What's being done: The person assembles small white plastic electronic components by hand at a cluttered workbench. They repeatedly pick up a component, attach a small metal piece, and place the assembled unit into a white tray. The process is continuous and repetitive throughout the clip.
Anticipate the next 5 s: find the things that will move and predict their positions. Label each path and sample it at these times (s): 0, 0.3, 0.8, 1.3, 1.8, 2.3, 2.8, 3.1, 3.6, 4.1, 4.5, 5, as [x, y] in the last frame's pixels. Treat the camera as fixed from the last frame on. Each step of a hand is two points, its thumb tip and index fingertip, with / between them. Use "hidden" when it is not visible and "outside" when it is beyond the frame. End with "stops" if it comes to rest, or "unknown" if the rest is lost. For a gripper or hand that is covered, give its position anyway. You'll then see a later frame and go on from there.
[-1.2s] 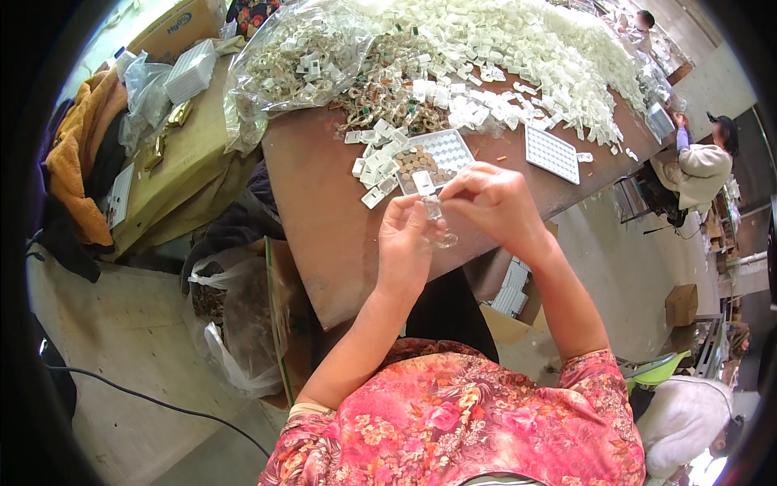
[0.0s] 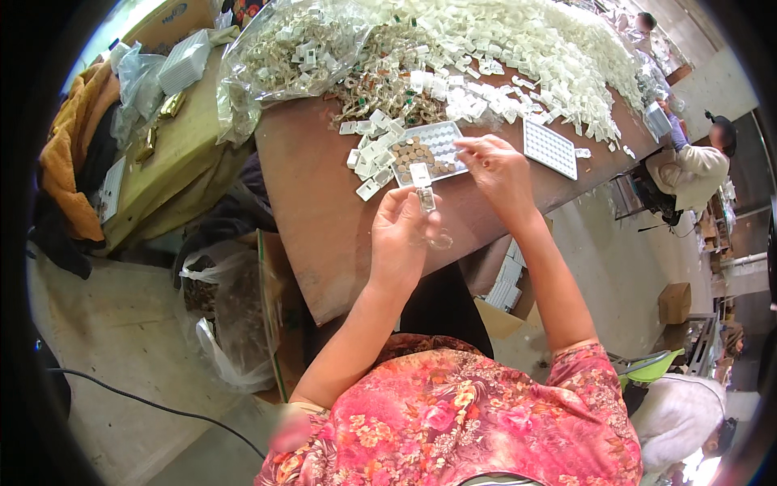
small white LED battery case with wire coil: [425, 193] [424, 193] [431, 193] [431, 200] [431, 208] [431, 216] [434, 218] [446, 222] [458, 220] [451, 228] [429, 205] [428, 203]
left hand: [410, 194]/[416, 188] [409, 194]/[415, 189] [419, 199]/[421, 193] [381, 204]/[374, 184] [394, 199]/[397, 186] [412, 206]/[423, 197] [410, 200]/[429, 190] [422, 201]/[446, 193] [438, 211]/[449, 201] [431, 210]/[445, 201] [412, 202]/[413, 193] [415, 206]/[413, 194]
right hand: [461, 157]/[458, 145] [451, 159]/[451, 155] [439, 195]/[440, 186] [397, 206]/[394, 198] [390, 168]/[402, 142] [438, 196]/[440, 183] [439, 227]/[436, 201] [450, 222]/[443, 198] [455, 229]/[450, 200] [448, 228]/[450, 205] [491, 141]/[487, 134] [491, 136]/[483, 129]

